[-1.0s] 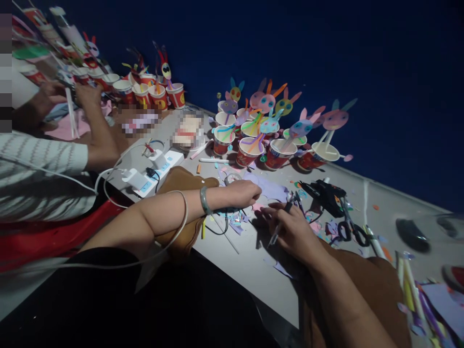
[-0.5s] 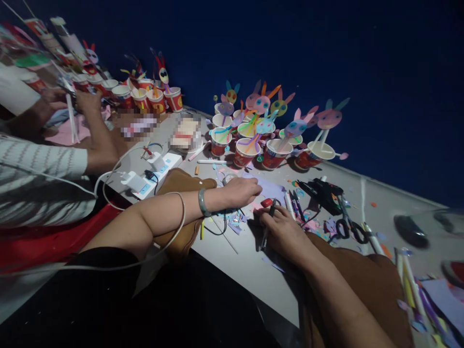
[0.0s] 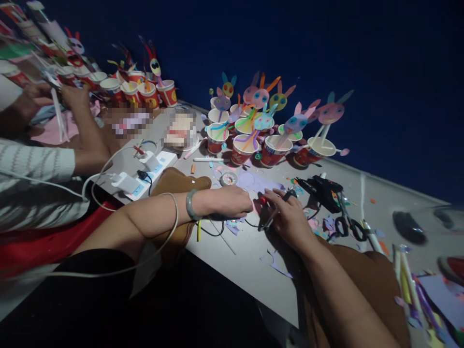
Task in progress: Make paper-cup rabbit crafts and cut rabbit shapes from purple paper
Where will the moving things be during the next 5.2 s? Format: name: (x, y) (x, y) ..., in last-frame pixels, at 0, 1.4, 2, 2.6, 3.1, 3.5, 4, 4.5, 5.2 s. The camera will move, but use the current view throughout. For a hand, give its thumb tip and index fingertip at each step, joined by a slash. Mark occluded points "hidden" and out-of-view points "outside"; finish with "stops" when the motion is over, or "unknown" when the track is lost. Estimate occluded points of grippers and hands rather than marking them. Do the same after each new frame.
clear pen: (276, 212) (265, 220) (276, 217) (267, 218) (266, 217) (266, 217) (266, 216) (302, 195) (259, 174)
small red cap: (262, 200) (252, 206) (254, 206) (254, 205) (253, 206) (253, 206) (254, 206) (255, 206) hidden
left hand: (245, 212)/(243, 212) (240, 202)/(241, 206) (240, 201)/(240, 206) (239, 200)/(240, 206) (239, 199)/(241, 205) (249, 200)/(250, 204) (244, 205)/(250, 210) (238, 207)/(247, 211) (236, 206)/(246, 211)
right hand: (270, 208)/(262, 195) (255, 211)/(253, 201) (267, 209)/(265, 200) (255, 209)/(256, 200) (253, 209)/(255, 201) (253, 209)/(255, 200) (254, 209)/(256, 201) (274, 185)/(263, 185) (246, 188)/(254, 196)

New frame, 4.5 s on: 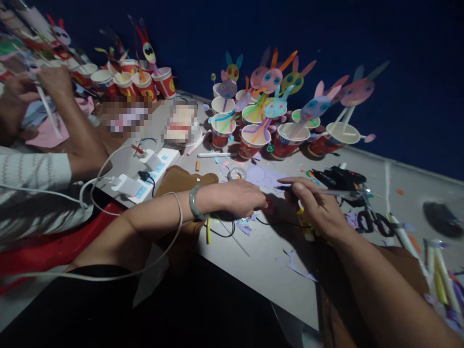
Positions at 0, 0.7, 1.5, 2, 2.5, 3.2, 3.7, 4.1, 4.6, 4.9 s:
clear pen: (326, 192) (272, 169) (286, 172) (300, 185) (299, 218) (296, 229) (303, 229) (289, 218) (306, 215) (298, 219)
left hand: (250, 207)/(259, 210) (248, 206)/(258, 210) (247, 205)/(256, 210) (247, 206)/(263, 209) (248, 207)/(265, 209) (250, 207)/(264, 211) (248, 205)/(266, 209) (258, 203)/(266, 206) (251, 197)/(249, 204) (251, 197)/(248, 204)
right hand: (293, 182)/(277, 182) (259, 185)/(267, 194) (264, 187)/(270, 195) (274, 191)/(278, 202) (275, 206)/(279, 212) (269, 213)/(268, 215) (275, 213)/(276, 215) (264, 209)/(267, 199) (277, 203)/(285, 196) (274, 211)/(282, 203)

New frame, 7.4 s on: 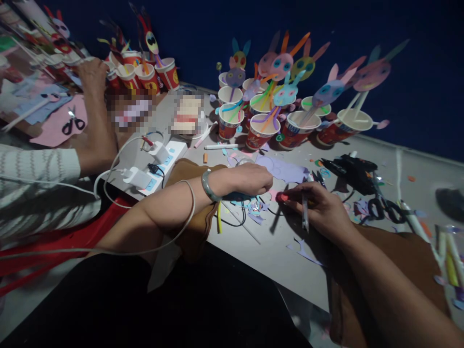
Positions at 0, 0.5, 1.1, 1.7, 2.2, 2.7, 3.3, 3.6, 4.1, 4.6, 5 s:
clear pen: (305, 208) (305, 208) (357, 229) (299, 222) (296, 222) (310, 222) (326, 213) (336, 182) (307, 171) (321, 177) (310, 175)
left hand: (262, 187)/(259, 193) (276, 198)/(282, 202) (271, 198)/(284, 202) (266, 196)/(283, 201) stops
right hand: (284, 200)/(291, 193) (284, 202)/(291, 192) (311, 210)/(304, 205) (281, 212)/(278, 208) (280, 212)/(276, 208) (287, 211)/(286, 209) (296, 203)/(298, 205) (301, 182)/(306, 191) (284, 178)/(291, 195) (295, 181)/(300, 193) (286, 180)/(295, 196)

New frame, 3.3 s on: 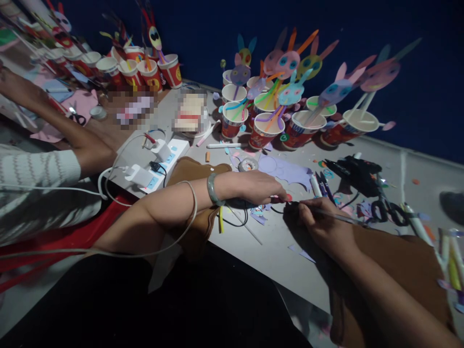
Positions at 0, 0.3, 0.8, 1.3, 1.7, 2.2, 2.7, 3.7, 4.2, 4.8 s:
clear pen: (330, 215) (341, 183) (311, 172) (326, 178) (314, 176) (333, 189) (316, 211) (448, 268) (459, 232) (430, 205)
small red cap: (287, 198) (287, 197) (286, 196) (287, 199) (287, 200) (287, 199) (283, 198) (389, 229) (401, 204) (393, 199)
left hand: (270, 198)/(285, 202) (268, 198)/(288, 201) (268, 197)/(286, 199) (267, 198)/(288, 200) (267, 197)/(286, 201) (267, 198)/(285, 200) (275, 186)/(282, 187) (275, 184)/(278, 183) (276, 202)/(277, 190) (275, 201)/(278, 193)
right hand: (299, 204)/(301, 206) (305, 183)/(309, 192) (287, 179)/(294, 196) (298, 182)/(303, 194) (290, 180)/(298, 197) (296, 191)/(307, 209) (286, 203)/(291, 190) (396, 233)/(411, 221) (405, 206)/(424, 192) (390, 193)/(403, 186)

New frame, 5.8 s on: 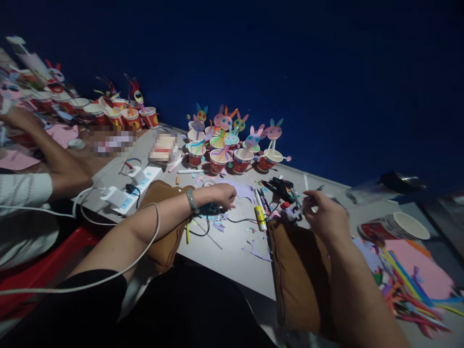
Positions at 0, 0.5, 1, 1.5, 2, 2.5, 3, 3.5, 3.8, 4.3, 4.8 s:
small pink paper piece: (233, 204) (242, 194) (240, 190) (239, 187) (241, 185) (251, 186) stops
black-handled scissors: hidden (295, 205) (293, 203) (298, 206) (304, 207) (291, 203) (273, 199) (303, 205) (294, 200) (275, 201) (267, 199)
left hand: (233, 209)/(228, 204) (243, 199)/(242, 192) (241, 195)/(241, 189) (241, 193)/(236, 188) (240, 185)/(236, 187) (247, 186)/(245, 185) (246, 186)/(244, 185) (247, 184)/(245, 183) (247, 183)/(246, 183) (247, 186)/(244, 184) (250, 187)/(249, 183)
right hand: (305, 203)/(301, 193) (293, 211)/(290, 205) (288, 212)/(283, 203) (296, 212)/(304, 218) (304, 212)/(316, 220) unknown

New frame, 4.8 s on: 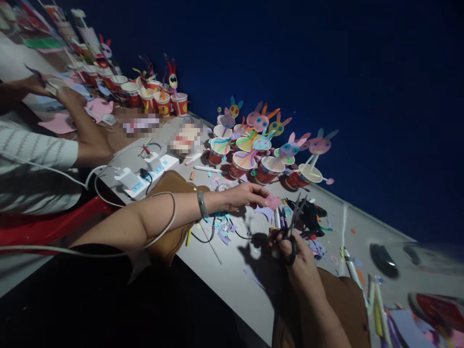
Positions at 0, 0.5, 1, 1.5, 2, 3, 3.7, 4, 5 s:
black-handled scissors: (291, 227) (276, 229) stops
left hand: (272, 205)/(271, 200) (274, 201)/(267, 198) (274, 210)/(270, 206) (275, 214)/(269, 209) (275, 213)/(270, 209) (276, 212)/(270, 213) (275, 210)/(267, 211) (275, 208)/(267, 209) (273, 206)/(268, 205)
right hand: (279, 236)/(276, 241) (259, 240)/(265, 239) (262, 239)/(264, 243) (262, 238)/(265, 244) (264, 238)/(267, 245) (264, 237)/(270, 247) stops

